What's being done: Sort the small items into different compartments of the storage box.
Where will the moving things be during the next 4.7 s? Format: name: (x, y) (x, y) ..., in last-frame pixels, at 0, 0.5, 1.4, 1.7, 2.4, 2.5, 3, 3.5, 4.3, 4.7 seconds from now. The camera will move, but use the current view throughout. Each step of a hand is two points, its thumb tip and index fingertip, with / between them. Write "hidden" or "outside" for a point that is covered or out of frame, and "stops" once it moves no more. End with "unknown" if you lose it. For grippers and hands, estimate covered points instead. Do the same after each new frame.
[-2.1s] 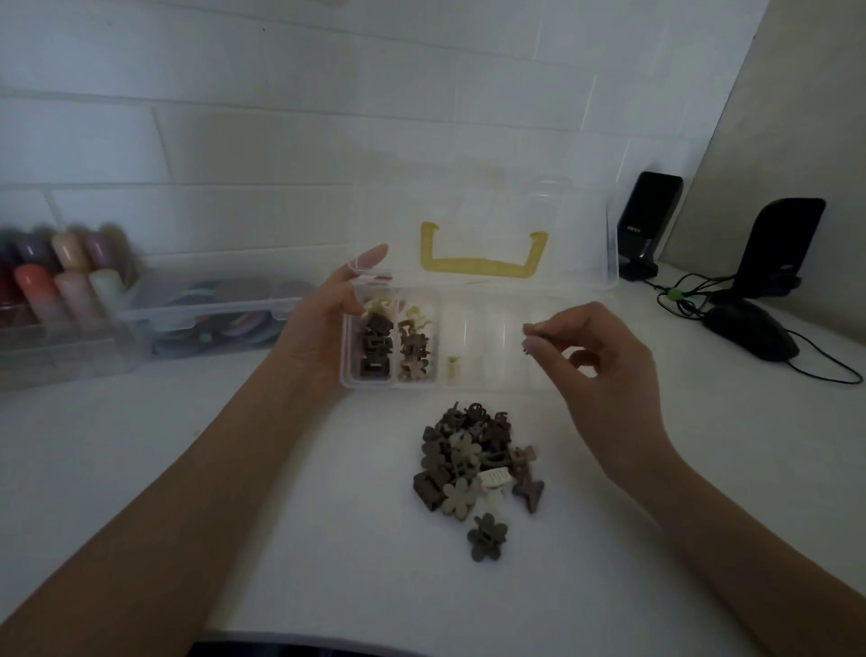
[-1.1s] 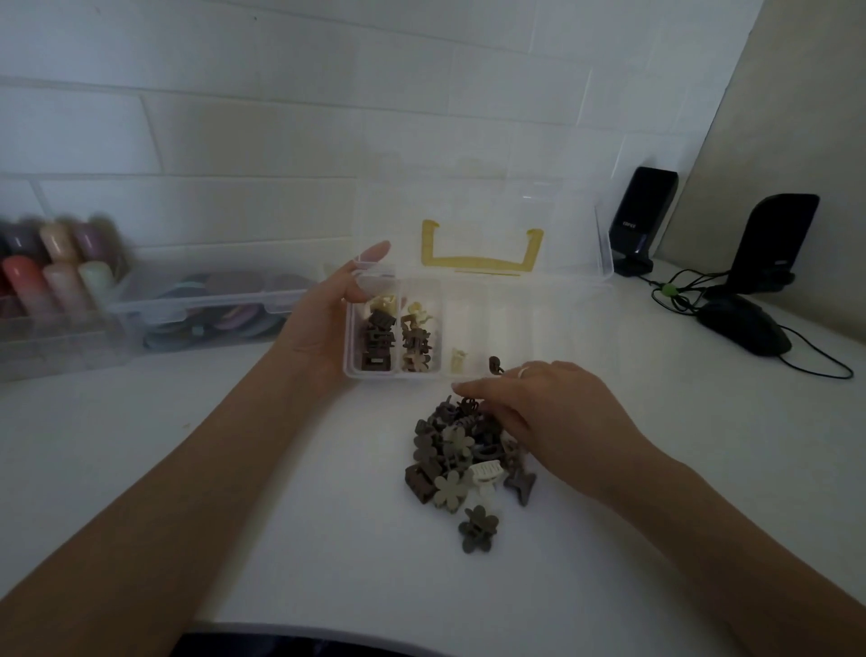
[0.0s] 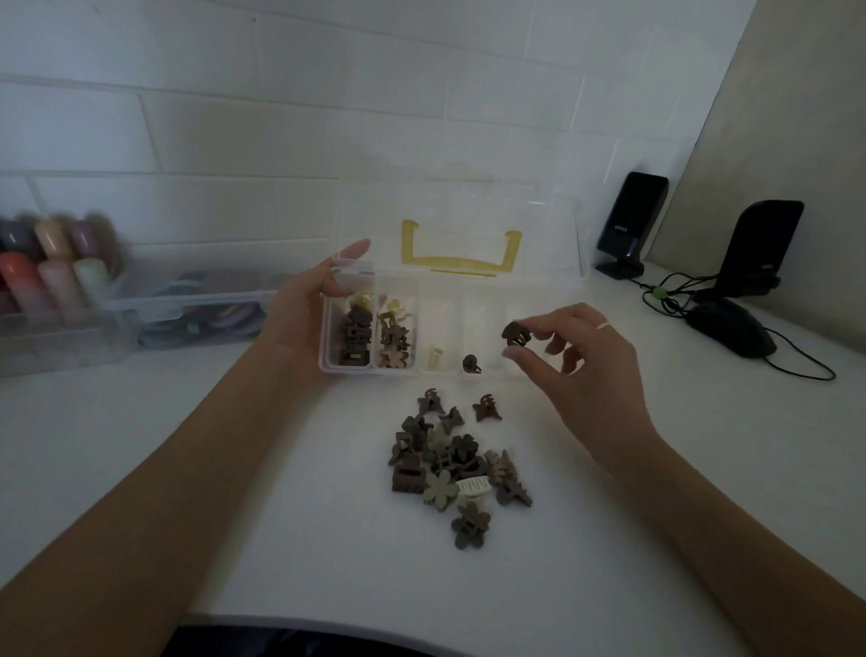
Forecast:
small dark claw clip: (516, 333) (509, 360) (508, 363) (510, 360) (506, 364) (505, 363) (505, 363) (508, 361) (506, 365) (514, 368)
small reddish-brown claw clip: (486, 406) (486, 406) (480, 372) (491, 356) (565, 310) (563, 316) (549, 366) (550, 364) (546, 368) hidden
small taupe claw clip: (451, 419) (451, 419) (451, 419) (451, 419) (451, 419) (451, 419) (451, 419) (451, 419) (546, 313) (499, 340)
right hand: (506, 347)/(513, 323) (515, 342)/(518, 301) (477, 387)/(474, 368) (487, 370)/(495, 351) (566, 319)/(569, 304) (565, 325)/(565, 312) (577, 324)/(558, 309) (461, 411)/(431, 383) (551, 306)/(553, 319) (506, 335)/(501, 337)

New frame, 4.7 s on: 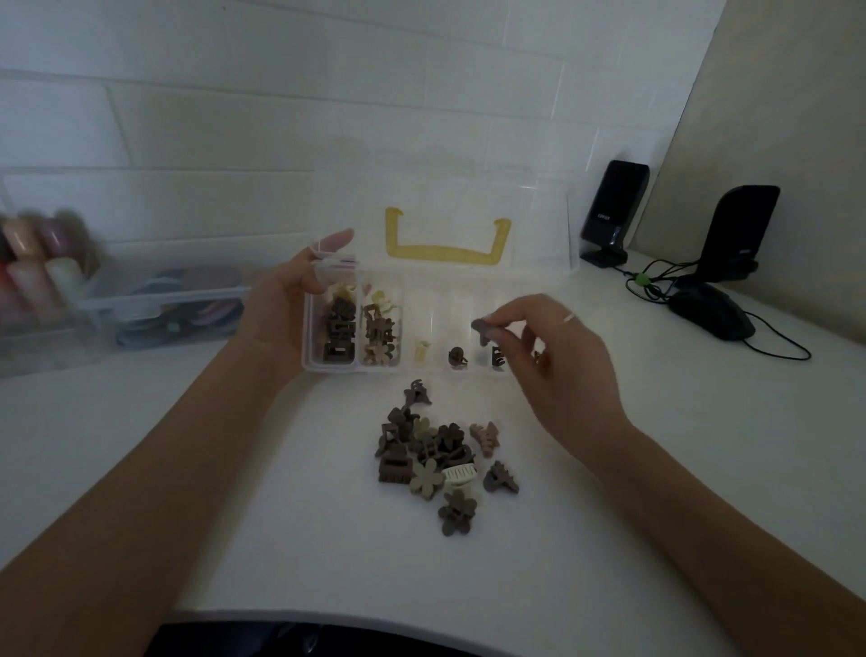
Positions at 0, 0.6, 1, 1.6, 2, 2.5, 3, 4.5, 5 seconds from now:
clear storage box with yellow handle: (440, 283) (459, 288) (455, 288) (455, 282) (456, 282) (449, 284) (450, 284) (428, 285) (433, 284)
small round brown hair clip: (457, 358) (476, 362) (471, 365) hidden hidden hidden hidden hidden hidden
small dark claw clip: (498, 356) hidden hidden (518, 345) (518, 349) hidden hidden (485, 356) (491, 358)
small taupe claw clip: (482, 329) (475, 343) (476, 358) (487, 349) (486, 349) (472, 359) (473, 358) hidden hidden
small gray claw clip: (417, 393) (417, 393) (417, 393) (417, 393) (420, 392) (475, 326) (479, 325) (452, 356) (457, 357)
left hand: (338, 287)/(361, 240) (347, 299)/(384, 251) (346, 295)/(378, 250) (353, 284)/(379, 250) (354, 288)/(381, 249) (337, 296)/(371, 248) (338, 294)/(371, 247) (322, 288)/(353, 244) (322, 288)/(362, 247)
right hand: (488, 324)/(484, 325) (483, 333)/(491, 336) (476, 339)/(461, 328) (480, 398)/(424, 381) (417, 397)/(425, 390) (481, 332)/(481, 319) (491, 326)/(480, 318) (517, 375)/(480, 390) (463, 411)/(457, 419)

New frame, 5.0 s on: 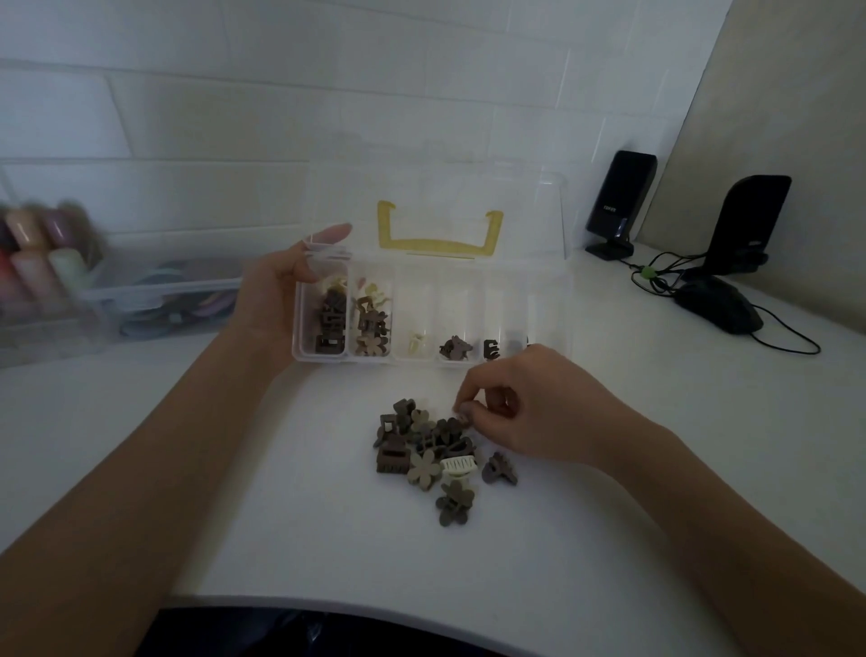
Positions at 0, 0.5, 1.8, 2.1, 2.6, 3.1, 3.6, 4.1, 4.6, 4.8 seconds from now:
clear storage box with yellow handle: (433, 275) (445, 277) (462, 281) (465, 281) (465, 282) (473, 280) (474, 259) (473, 281) stops
small dark claw clip: (491, 350) (500, 357) hidden hidden hidden hidden hidden hidden (529, 358) (529, 358)
small pinkish-tan claw clip: (468, 413) (484, 339) hidden hidden hidden hidden hidden hidden (489, 355) (489, 351)
gray flower hair clip: (405, 410) (405, 410) (405, 410) (405, 410) (439, 346) (419, 326) (412, 293) (406, 303) stops
brown flower hair clip: (386, 428) (386, 428) (386, 428) (386, 428) (386, 428) (386, 428) (386, 428) (386, 428) (388, 417) (389, 396)
left hand: (321, 278)/(361, 237) (330, 282)/(367, 234) (348, 286)/(384, 240) (348, 285)/(385, 240) (346, 287)/(385, 240) (356, 289)/(394, 243) stops
right hand: (463, 403)/(456, 410) (494, 324)/(493, 332) (459, 394)/(387, 372) (441, 417)/(393, 397) (441, 363)/(431, 330) (427, 337)/(432, 330) (409, 313)/(417, 312) (410, 368)/(384, 362) (385, 413)/(362, 407) (388, 401)/(377, 389)

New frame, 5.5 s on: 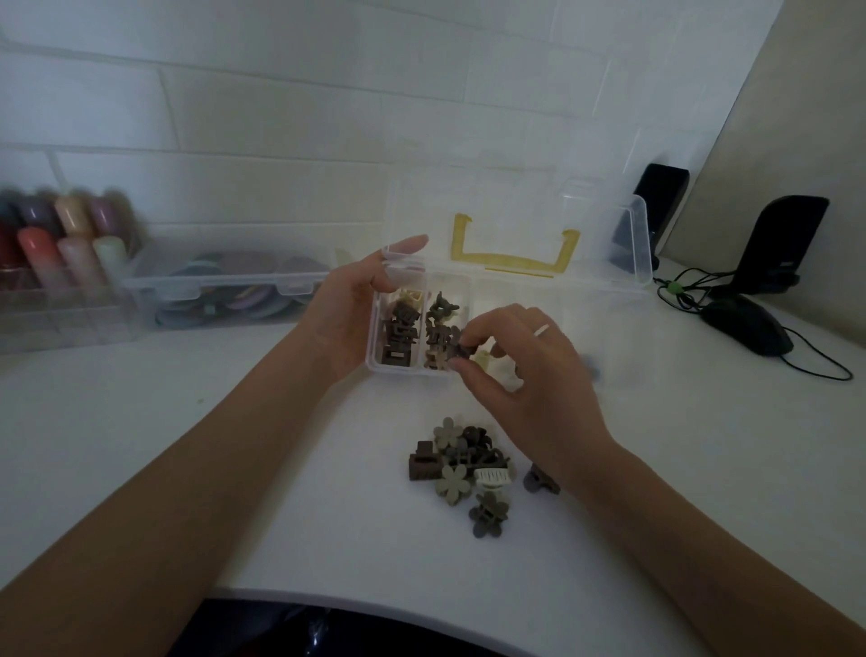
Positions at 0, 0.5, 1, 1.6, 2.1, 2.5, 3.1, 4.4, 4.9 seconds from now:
clear storage box with yellow handle: (507, 289) (510, 276) (510, 277) (511, 293) (509, 288) (508, 268) (500, 277) (500, 287) (499, 278)
brown flower hair clip: (456, 348) (446, 325) (441, 328) (443, 331) hidden hidden hidden hidden hidden
olive flower hair clip: (448, 433) (448, 433) (448, 433) (448, 441) (471, 342) (451, 293) stops
dark brown flower hair clip: (475, 438) (475, 438) (475, 438) (475, 438) (475, 438) (475, 438) (475, 438) (460, 369) (451, 343)
right hand: (456, 355)/(465, 346) (467, 330)/(466, 328) (466, 343)/(454, 317) (443, 422)/(432, 422) (484, 340)/(479, 339) (470, 311)/(473, 312) (457, 292)/(459, 289) (459, 388)/(471, 365) (473, 335)/(448, 321)

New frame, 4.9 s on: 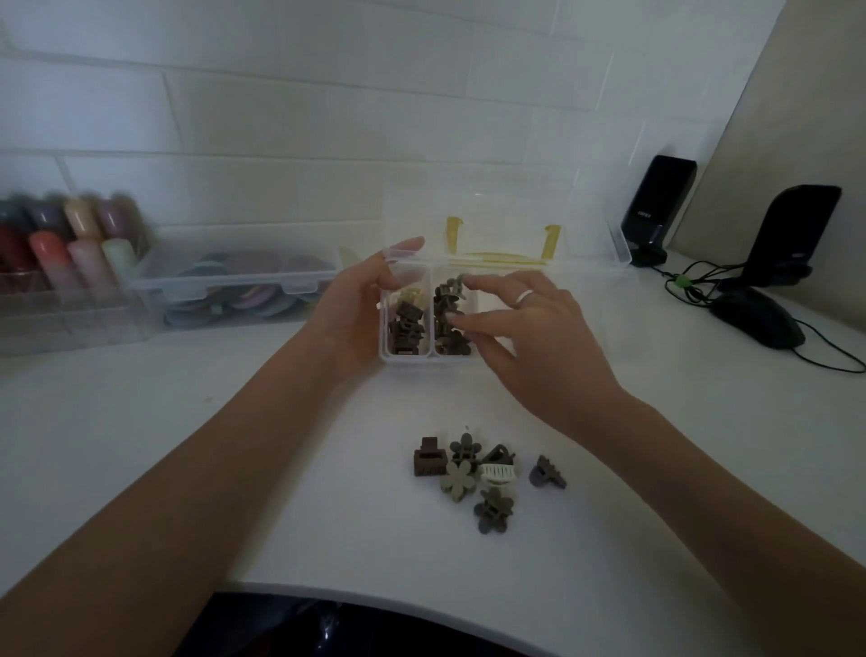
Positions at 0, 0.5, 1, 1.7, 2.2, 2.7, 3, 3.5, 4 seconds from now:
clear storage box with yellow handle: (502, 274) (506, 280) (505, 281) (504, 286) (506, 285) (503, 266) (490, 277) (493, 259) (485, 267)
dark gray flower hair clip: (465, 447) (465, 447) (465, 447) (458, 447) (456, 398) (484, 308) (454, 281) (446, 297) (443, 295)
right hand: (477, 331)/(451, 317) (510, 361)/(461, 344) (493, 349)/(464, 335) (435, 446)/(447, 452) (441, 396)/(455, 394) (487, 319)/(483, 300) (445, 285)/(461, 277) (452, 305)/(450, 285) (455, 316)/(443, 287)

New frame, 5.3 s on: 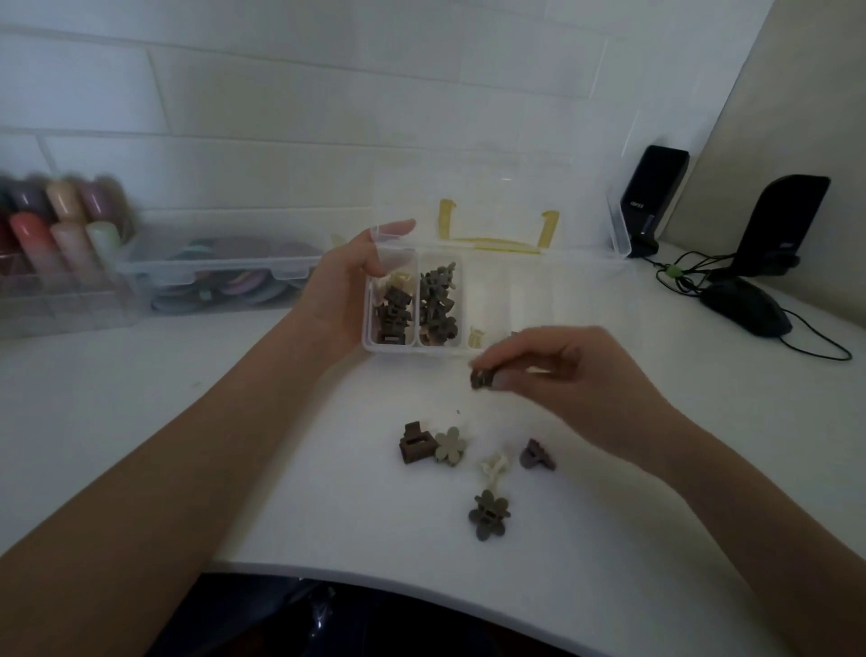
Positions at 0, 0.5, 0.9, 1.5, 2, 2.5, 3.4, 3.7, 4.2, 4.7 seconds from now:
dark brown open-loop claw clip: (482, 378) (524, 318) (521, 320) (481, 330) (478, 334) (480, 350) (483, 352) (484, 350) (484, 346) (484, 342)
beige flower hair clip: (449, 446) (449, 446) (449, 446) (449, 446) (449, 446) (449, 446) (457, 338) (452, 337) (451, 332) (454, 327)
right hand: (492, 383)/(475, 368) (538, 324)/(526, 303) (530, 330)/(515, 303) (485, 329)/(483, 319) (529, 361)/(496, 351) (462, 414)/(426, 381) (448, 349)/(450, 326) (468, 337)/(448, 325) (467, 342)/(451, 327) (414, 434)/(386, 408)

